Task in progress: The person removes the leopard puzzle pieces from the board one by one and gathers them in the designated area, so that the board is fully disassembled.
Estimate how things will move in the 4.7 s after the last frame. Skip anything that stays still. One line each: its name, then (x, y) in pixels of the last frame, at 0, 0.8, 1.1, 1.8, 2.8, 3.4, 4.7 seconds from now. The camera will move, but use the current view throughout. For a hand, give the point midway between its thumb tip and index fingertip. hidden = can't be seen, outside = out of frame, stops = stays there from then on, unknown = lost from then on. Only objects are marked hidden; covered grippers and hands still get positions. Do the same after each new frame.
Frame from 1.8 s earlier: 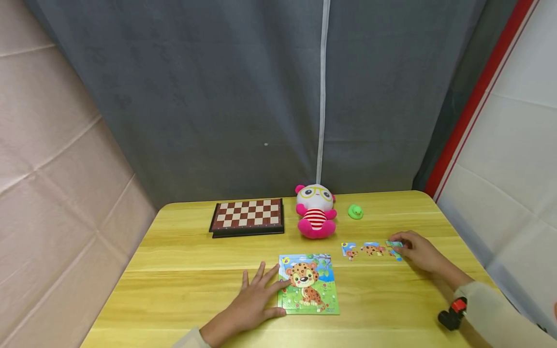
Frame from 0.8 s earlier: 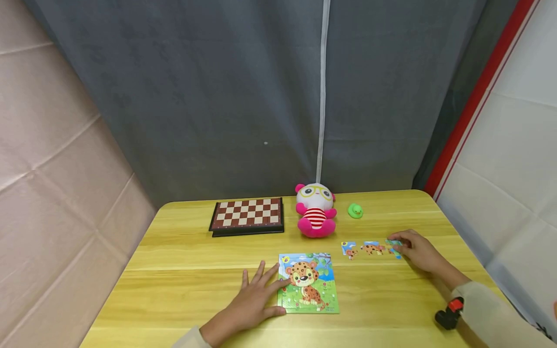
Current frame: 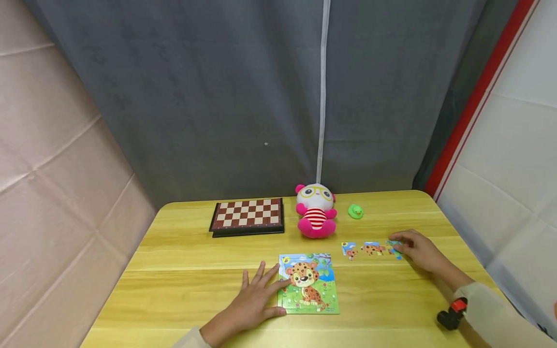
right hand: (394, 244) (390, 245) (384, 246) (364, 251) (331, 260) (309, 268) (286, 284)

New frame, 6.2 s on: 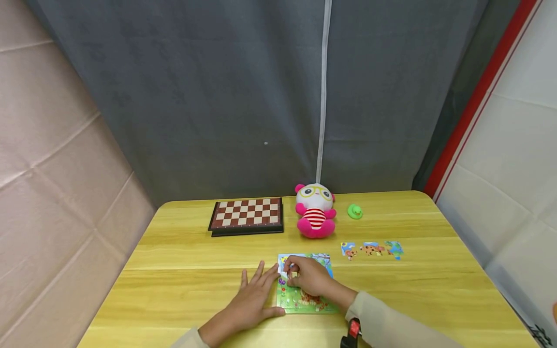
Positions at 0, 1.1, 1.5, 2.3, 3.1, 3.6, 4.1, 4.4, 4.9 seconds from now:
puzzle piece with purple bug: (287, 279) (288, 279) (287, 278) (290, 277) (311, 276) (331, 274) (347, 272) stops
right hand: (285, 282) (285, 282) (286, 280) (290, 277) (309, 272) (329, 268) (344, 269) (348, 270) (349, 273)

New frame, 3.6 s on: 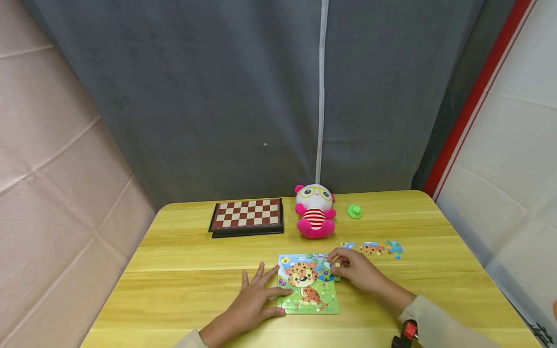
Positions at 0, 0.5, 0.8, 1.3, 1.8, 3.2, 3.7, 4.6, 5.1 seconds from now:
puzzle piece with purple bug: (331, 274) (347, 272) (350, 271) (351, 273) (351, 274) hidden hidden (353, 273) (353, 273)
right hand: (329, 268) (344, 268) (348, 270) (349, 272) (348, 272) (331, 268) (313, 274) (301, 284) (302, 285)

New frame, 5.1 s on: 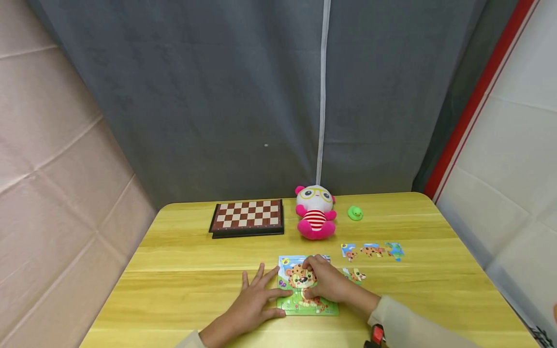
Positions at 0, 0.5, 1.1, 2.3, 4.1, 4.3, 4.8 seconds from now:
leopard nose puzzle piece: (307, 281) (307, 280) (305, 278) (312, 275) (376, 269) stops
right hand: (302, 286) (301, 285) (302, 278) (311, 271) (375, 265) stops

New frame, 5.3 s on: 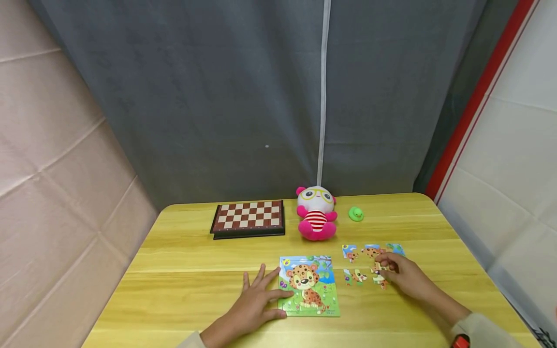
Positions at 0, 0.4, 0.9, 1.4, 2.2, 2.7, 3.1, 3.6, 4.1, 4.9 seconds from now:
right hand: (379, 270) (379, 271) (379, 270) (377, 267) (354, 267) (340, 269) (328, 277) (321, 286) (321, 288) (318, 284)

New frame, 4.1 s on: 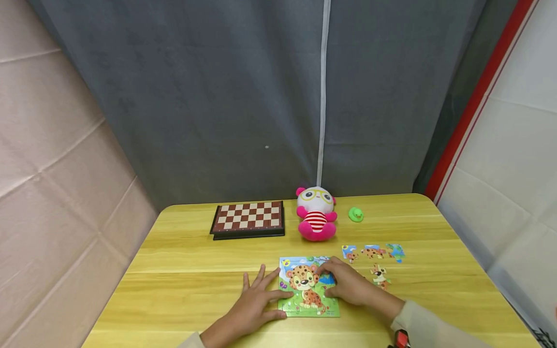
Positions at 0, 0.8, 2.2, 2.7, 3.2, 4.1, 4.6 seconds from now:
pond and grass puzzle piece: (326, 282) (325, 280) (326, 278) (338, 277) (355, 277) (392, 275) (404, 276)
right hand: (321, 289) (318, 285) (323, 280) (337, 277) (353, 277) (390, 272) (402, 276)

